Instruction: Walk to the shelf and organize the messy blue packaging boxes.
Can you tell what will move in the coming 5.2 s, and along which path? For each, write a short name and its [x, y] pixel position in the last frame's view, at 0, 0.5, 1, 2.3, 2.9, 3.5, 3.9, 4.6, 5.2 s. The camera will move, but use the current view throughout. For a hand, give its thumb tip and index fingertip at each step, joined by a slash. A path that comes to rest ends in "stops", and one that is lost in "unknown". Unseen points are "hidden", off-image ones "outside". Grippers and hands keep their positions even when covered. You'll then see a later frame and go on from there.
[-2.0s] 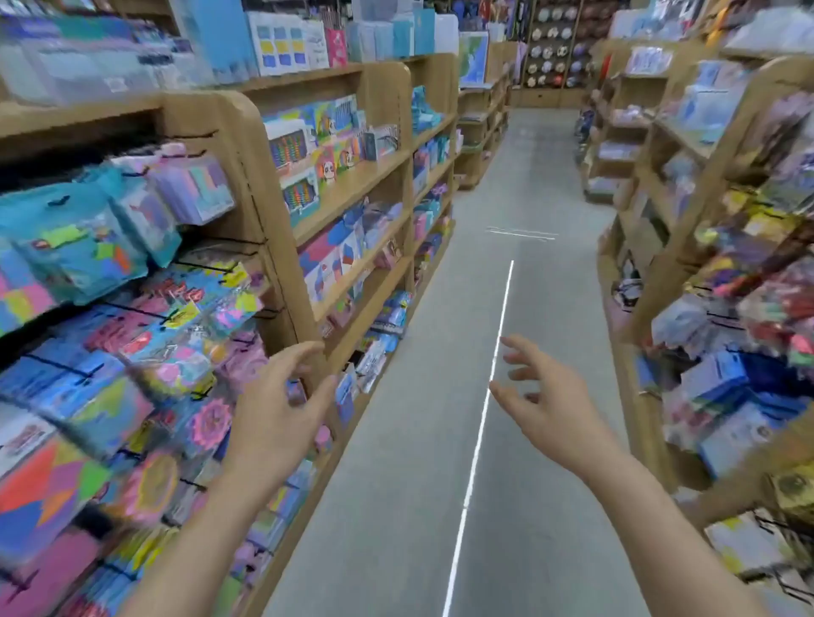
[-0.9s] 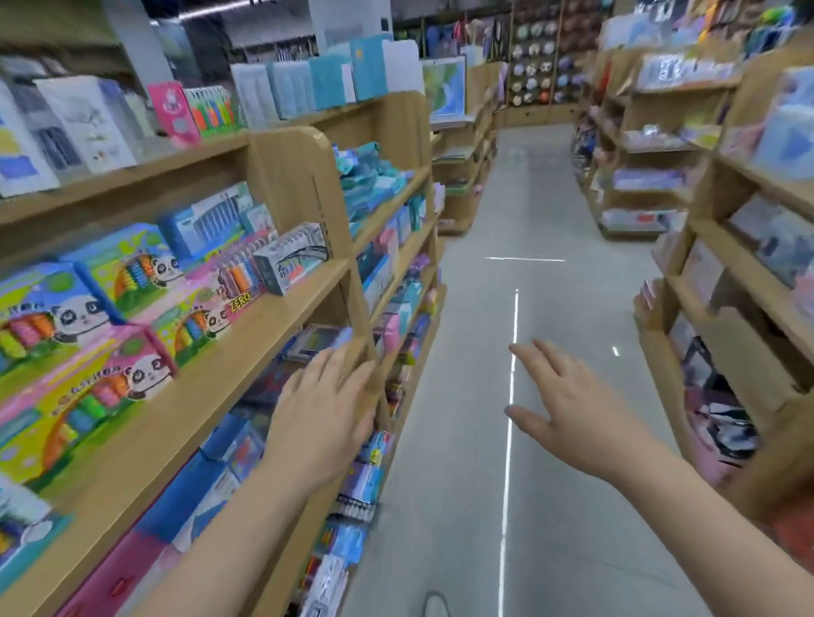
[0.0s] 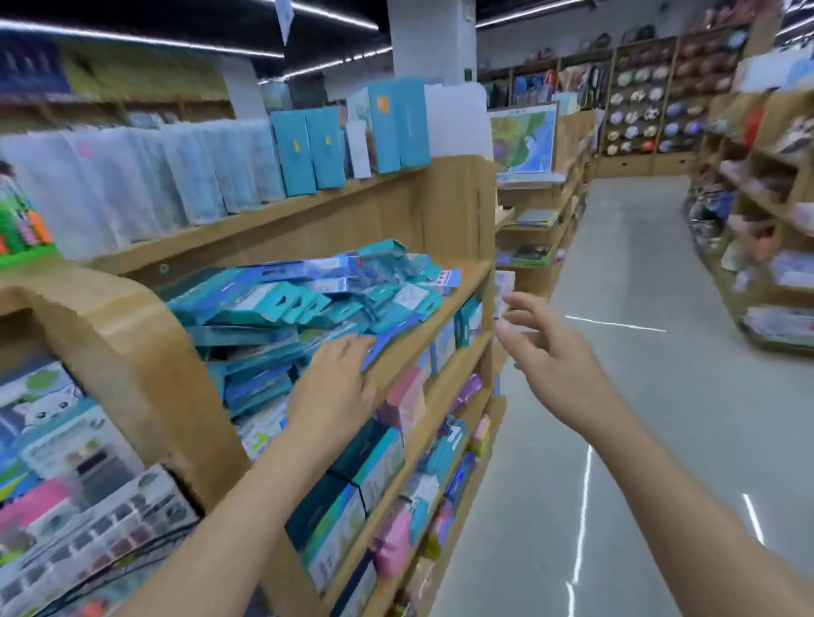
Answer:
teal box with shape diagrams: hidden hidden hidden [424, 245] [424, 245] [413, 265] [433, 217] [428, 239] [424, 227]
light blue box with wireframe cubes: hidden hidden [401, 233] [409, 255] [415, 258] [398, 274] [390, 275] stops
left hand: [368, 373]/[372, 337] [388, 262]/[400, 246] [387, 263]/[382, 240] [397, 266]/[390, 263] [437, 251]/[416, 259] [428, 271]/[418, 275] [431, 268]/[404, 267] [424, 235]/[414, 236] [432, 231]/[425, 232]
right hand: [496, 320]/[496, 297] [438, 281]/[433, 261] [406, 265]/[405, 223] [424, 263]/[406, 249] [436, 261]/[424, 247] [427, 271]/[405, 263] [431, 215]/[416, 203] [432, 238]/[421, 234] [440, 239]/[435, 224]

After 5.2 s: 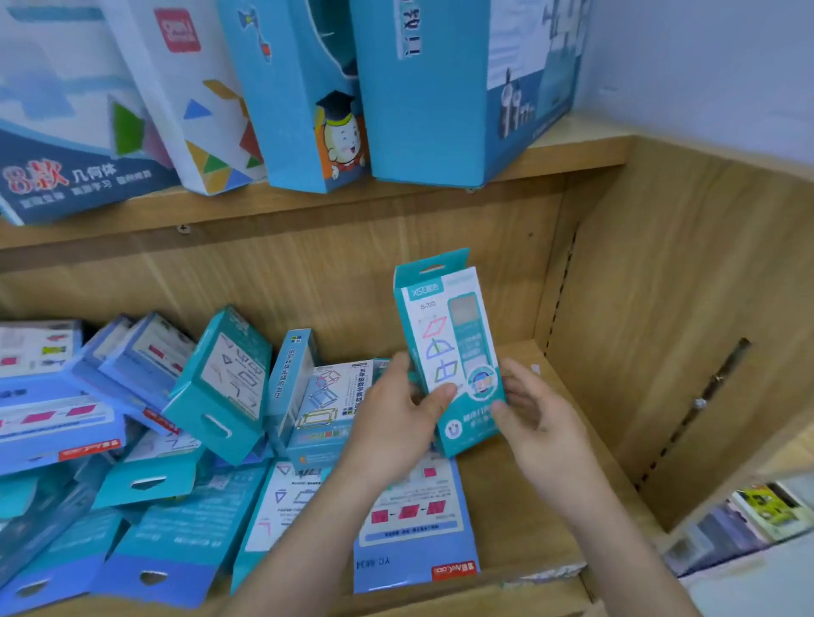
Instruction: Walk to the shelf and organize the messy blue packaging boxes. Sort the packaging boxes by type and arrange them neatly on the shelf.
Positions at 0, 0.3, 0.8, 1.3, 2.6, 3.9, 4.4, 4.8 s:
teal box with shape diagrams: [450, 354] [502, 301] [525, 299] [523, 290] stops
light blue box with wireframe cubes: [331, 407] [331, 407] [331, 407] [331, 407] [370, 398] [114, 328] [226, 389] [213, 392]
teal box with shape diagrams: [397, 384] [397, 384] [397, 384] [397, 384] [397, 384] [366, 348] [330, 392] [272, 439]
left hand: [459, 382]/[439, 372] [491, 330]/[477, 320] [501, 321]/[484, 334] [425, 442]/[423, 442] [364, 488]/[377, 416] [35, 384]/outside [124, 468]/[149, 433] [134, 457]/[118, 462]
right hand: [490, 404]/[491, 363] [533, 439]/[545, 382] [537, 409]/[544, 361] [464, 434]/[465, 369] [386, 464]/[384, 368] [365, 357]/[381, 341] [367, 329]/[371, 337] [296, 353]/[303, 358]

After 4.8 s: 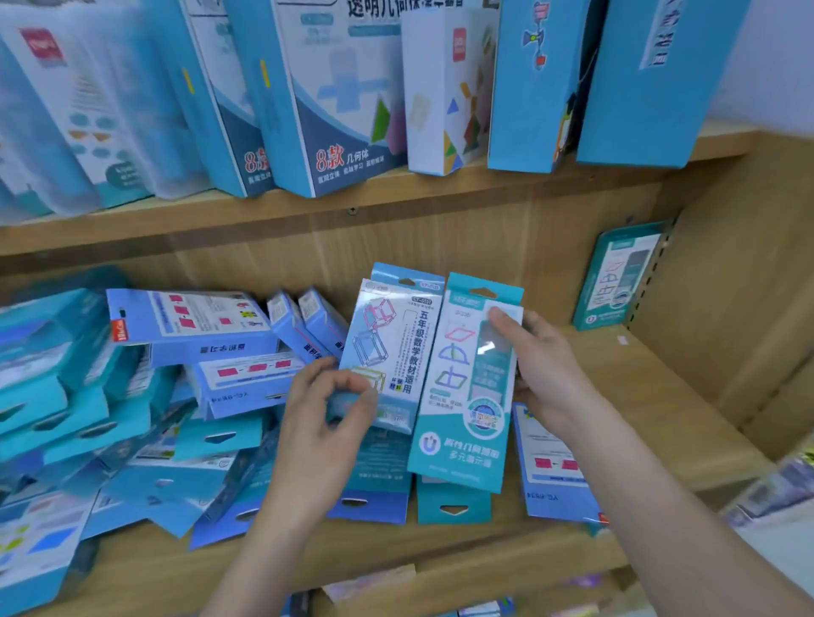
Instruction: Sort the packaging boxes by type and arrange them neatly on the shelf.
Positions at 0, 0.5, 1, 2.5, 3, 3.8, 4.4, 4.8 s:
light blue box with wireframe cubes: [388, 350] [427, 342] [557, 373] [510, 371] [541, 400] [591, 362] [551, 297] [567, 290]
teal box with shape diagrams: [467, 382] [529, 350] [672, 339] [653, 273] [665, 272] stops
left hand: [376, 391]/[369, 393] [405, 368]/[399, 376] [558, 389]/[553, 365] [611, 281]/[594, 276] [586, 405]/[521, 354] [598, 367]/[577, 346] [549, 319]/[527, 297] [557, 306]/[530, 292]
right hand: [491, 308]/[485, 315] [557, 287]/[556, 276] [689, 292]/[694, 272] [632, 312]/[645, 266] [625, 361]/[619, 323] [617, 345]/[604, 323] [620, 346]/[628, 297] [613, 319]/[631, 271]

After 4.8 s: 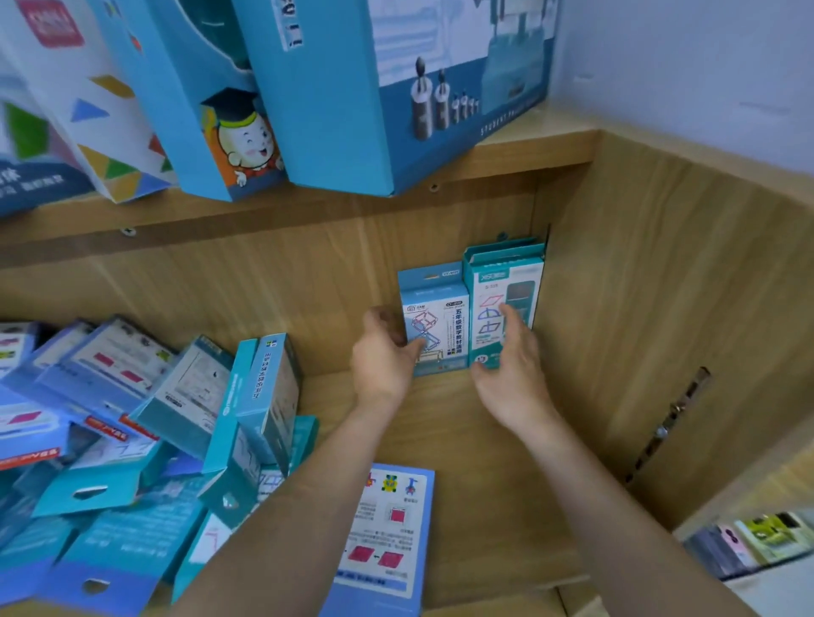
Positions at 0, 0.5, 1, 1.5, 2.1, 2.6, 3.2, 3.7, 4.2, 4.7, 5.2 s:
blue and white area-learning box: [382, 541] [372, 544] [361, 504] [387, 495] [387, 479] [388, 456] [397, 334] [303, 348] [295, 353] stops
teal box with shape diagrams: [233, 430] [233, 430] [233, 430] [233, 430] [233, 430] [239, 448] [350, 495] [388, 518] [370, 517] [306, 433] [365, 444]
light blue box with wireframe cubes: [271, 397] [271, 397] [271, 397] [271, 397] [271, 397] [275, 402] [404, 521] [361, 599] [363, 564] stops
left hand: [421, 339]/[391, 321] [342, 590]/[331, 526] [278, 511]/[287, 506] [313, 520]/[335, 494] [308, 498]/[315, 442] [269, 400]/[246, 353] [351, 559]/[388, 511] [346, 541]/[347, 496] [335, 616]/[318, 485] [291, 466]/[199, 370] [316, 412]/[318, 390]
right hand: [472, 361]/[501, 302] [408, 591]/[376, 464] [371, 535]/[362, 486] [395, 473]/[384, 444] [401, 492]/[385, 420] [399, 456]/[394, 393] [418, 351]/[413, 279] [323, 344]/[301, 299] [322, 382]/[310, 289] [332, 503]/[363, 370] [355, 510]/[388, 393]

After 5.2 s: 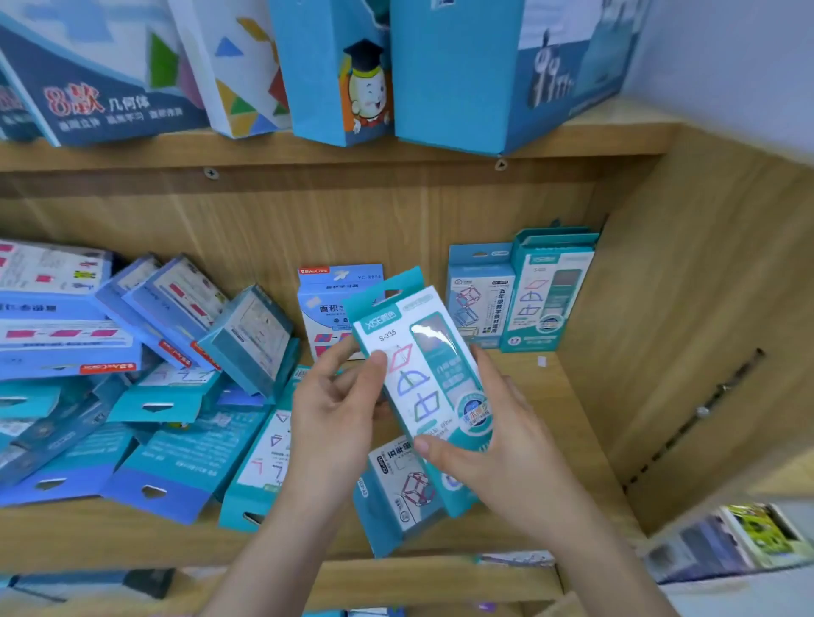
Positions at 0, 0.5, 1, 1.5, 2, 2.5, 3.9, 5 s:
teal box with shape diagrams: [430, 385] [504, 331] [552, 309] stops
light blue box with wireframe cubes: [398, 494] [398, 494] [398, 494] [398, 494] [444, 474] [454, 401] [486, 311] [486, 311]
blue and white area-learning box: [134, 308] [134, 308] [134, 308] [134, 308] [134, 308] [134, 308] [134, 308] [151, 331]
left hand: [385, 353]/[387, 335] [496, 338]/[471, 315] [527, 321]/[509, 301] [478, 347]/[489, 344] [436, 549]/[435, 442] [476, 450]/[438, 388] [432, 344]/[435, 317] [70, 327]/[101, 271]
right hand: [415, 443]/[449, 347] [532, 398]/[532, 358] [542, 368]/[569, 321] [543, 351]/[574, 293] [462, 501]/[436, 383] [437, 462]/[474, 391] [479, 372]/[477, 340] [144, 340]/[185, 310]

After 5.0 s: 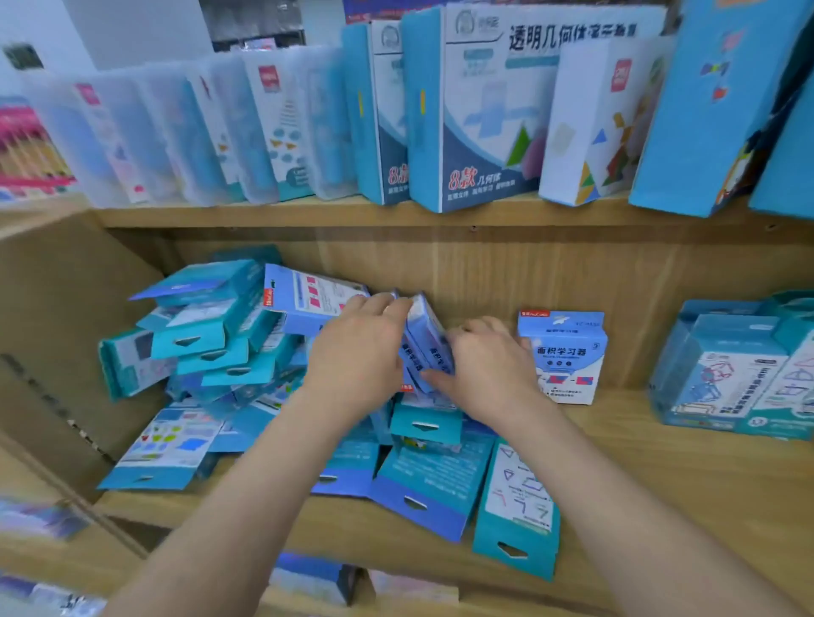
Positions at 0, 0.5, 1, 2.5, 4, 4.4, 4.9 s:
blue and white area-learning box: [407, 356] [382, 305] [420, 283] [675, 494] [766, 489] [745, 482] [685, 469]
blue and white area-learning box: [429, 337] [490, 283] [626, 362] [791, 418] [791, 418] [791, 418] [760, 395]
light blue box with wireframe cubes: [514, 372] [514, 372] [514, 372] [556, 373] [624, 452] outside outside
left hand: [385, 349]/[404, 305] [350, 300]/[361, 271] [358, 265]/[351, 267] [543, 369]/[571, 331] [616, 495]/[583, 431] [733, 530]/[759, 461] [694, 474]/[674, 357]
right hand: [424, 365]/[445, 341] [530, 272]/[511, 290] [644, 296]/[656, 324] [699, 490]/[731, 398] [776, 499]/outside outside [777, 442]/outside

